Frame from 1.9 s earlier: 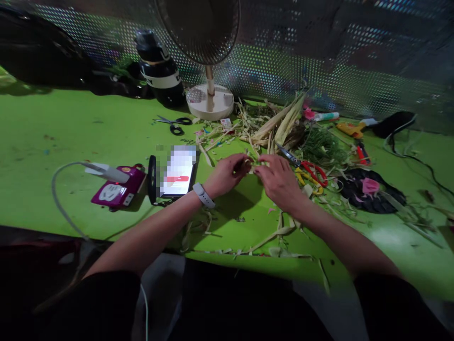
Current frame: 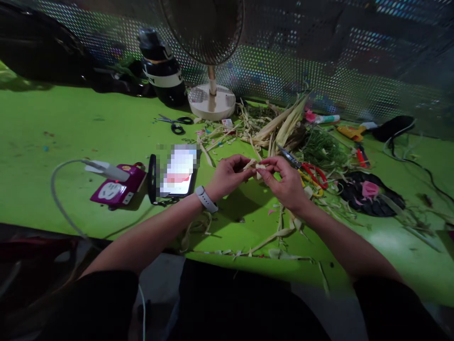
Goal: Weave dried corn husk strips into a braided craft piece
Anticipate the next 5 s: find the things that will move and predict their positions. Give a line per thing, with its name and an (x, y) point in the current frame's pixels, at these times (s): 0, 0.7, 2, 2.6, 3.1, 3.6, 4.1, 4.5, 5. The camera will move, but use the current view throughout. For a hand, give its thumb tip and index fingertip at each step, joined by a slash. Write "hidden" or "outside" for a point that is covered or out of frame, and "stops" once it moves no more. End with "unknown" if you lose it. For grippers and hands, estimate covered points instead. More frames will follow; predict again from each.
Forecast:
woven corn husk piece: (258, 167) (256, 167) (257, 171) (256, 165) (256, 173) (257, 172) (264, 189) (267, 195) (264, 183)
left hand: (261, 171)/(253, 168) (259, 174)/(256, 170) (263, 182)/(257, 175) (258, 169)/(250, 163) (263, 183)/(253, 176) (262, 184)/(257, 180) (262, 197)/(262, 193) (267, 204)/(263, 207) (273, 189)/(269, 195)
right hand: (259, 171)/(260, 165) (258, 170)/(262, 161) (259, 173)/(268, 163) (262, 171)/(262, 165) (261, 172)/(264, 175) (260, 175)/(264, 176) (256, 177)/(269, 184) (258, 171)/(269, 180) (273, 151)/(271, 169)

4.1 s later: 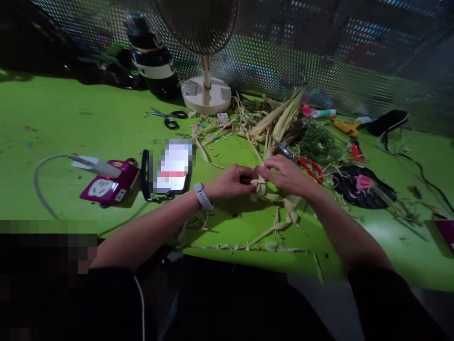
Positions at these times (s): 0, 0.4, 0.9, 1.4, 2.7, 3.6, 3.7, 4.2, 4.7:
woven corn husk piece: (260, 184) (264, 190) (260, 178) (258, 175) (249, 157) (258, 182) (259, 186) (256, 166) (258, 163)
left hand: (259, 192)/(259, 187) (263, 198)/(260, 202) (269, 183)/(266, 190) (266, 177)/(261, 184) (258, 160)/(241, 173) (268, 184)/(257, 199) (272, 192)/(263, 207) (262, 164)/(256, 181) (252, 151)/(257, 162)
right hand: (253, 172)/(265, 179) (254, 166)/(266, 175) (269, 145)/(267, 163) (265, 149)/(273, 165) (253, 167)/(256, 175) (256, 168)/(253, 176) (253, 168)/(251, 176) (259, 163)/(273, 174) (277, 139)/(276, 159)

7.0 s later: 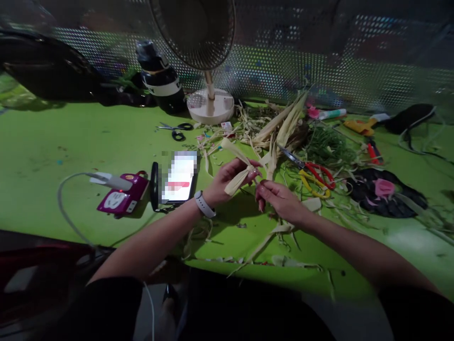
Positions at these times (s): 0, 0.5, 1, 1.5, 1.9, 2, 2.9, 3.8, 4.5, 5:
woven corn husk piece: (250, 168) (249, 175) (253, 182) (253, 183) (261, 199) (265, 196) (264, 196) (247, 170) (255, 172) (256, 167)
left hand: (258, 174)/(258, 167) (251, 173)/(254, 174) (261, 182)/(254, 188) (265, 191)/(249, 196) (274, 211)/(265, 213) (278, 215)/(261, 216) (274, 200)/(268, 206) (256, 163)/(245, 183) (257, 171)/(252, 189) (254, 167)/(255, 181)
right hand: (256, 186)/(258, 200) (277, 165)/(266, 187) (261, 189)/(266, 196) (266, 184)/(266, 186) (257, 196)/(255, 195) (257, 188)/(258, 190) (265, 171)/(261, 177) (252, 194)/(261, 206) (266, 174)/(271, 184) (267, 171)/(271, 183)

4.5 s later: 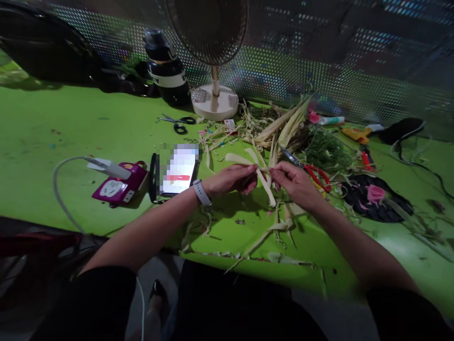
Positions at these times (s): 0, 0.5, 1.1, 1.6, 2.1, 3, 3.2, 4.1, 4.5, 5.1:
woven corn husk piece: (258, 169) (258, 164) (259, 173) (265, 170) (262, 168) (260, 166) (263, 164) (263, 174) (268, 186) (266, 178)
left hand: (260, 167)/(254, 185) (257, 163)/(257, 178) (264, 179)/(257, 174) (262, 175)/(261, 176) (262, 176)/(261, 181) (254, 168)/(263, 163) (259, 170)/(262, 159) (262, 174)/(261, 177) (272, 193)/(269, 196) (266, 177)/(268, 180)
right hand: (268, 172)/(272, 182) (269, 169)/(271, 181) (263, 179)/(266, 182) (266, 175)/(266, 183) (268, 174)/(264, 178) (271, 171)/(270, 175) (270, 173)/(269, 176) (267, 175)/(267, 180) (268, 171)/(263, 174) (284, 159)/(279, 164)

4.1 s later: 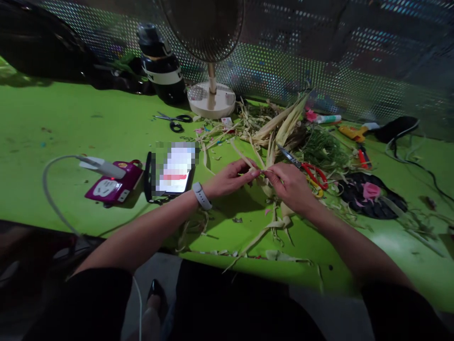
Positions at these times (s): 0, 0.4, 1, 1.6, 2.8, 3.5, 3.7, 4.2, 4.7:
woven corn husk piece: (260, 173) (265, 185) (263, 177) (254, 167) (258, 169) (250, 159) (243, 160) (258, 166) (261, 169)
left hand: (259, 173)/(259, 176) (269, 192)/(266, 195) (263, 176)/(265, 178) (255, 165)/(257, 159) (257, 175)/(266, 165) (259, 165)/(257, 167) (253, 163)/(249, 155) (259, 173)/(258, 166) (261, 175)/(257, 166)
right hand: (264, 174)/(264, 179) (265, 170)/(260, 173) (280, 158)/(276, 163) (261, 180)/(259, 180) (272, 168)/(270, 160) (257, 181)/(254, 176) (254, 185)/(250, 180) (267, 172)/(266, 172) (264, 171)/(263, 173)

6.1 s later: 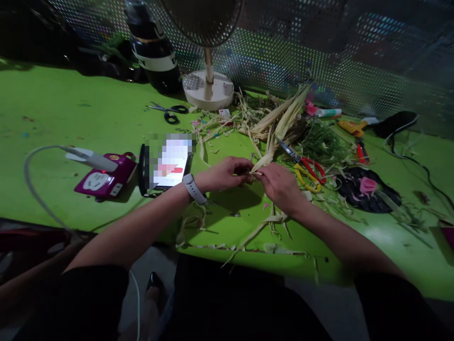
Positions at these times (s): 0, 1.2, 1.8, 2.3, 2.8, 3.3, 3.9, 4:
left hand: (255, 181)/(258, 176) (253, 172)/(260, 170) (255, 159)/(248, 155) (260, 170)/(250, 166) (258, 169)/(251, 165) (254, 175)/(256, 170) (259, 166)/(259, 161) (260, 165)/(255, 166)
right hand: (258, 174)/(256, 175) (263, 167)/(265, 166) (263, 170)/(263, 157) (260, 168)/(265, 165) (260, 169)/(261, 168) (262, 171)/(267, 158) (265, 174)/(271, 155) (262, 179)/(266, 159)

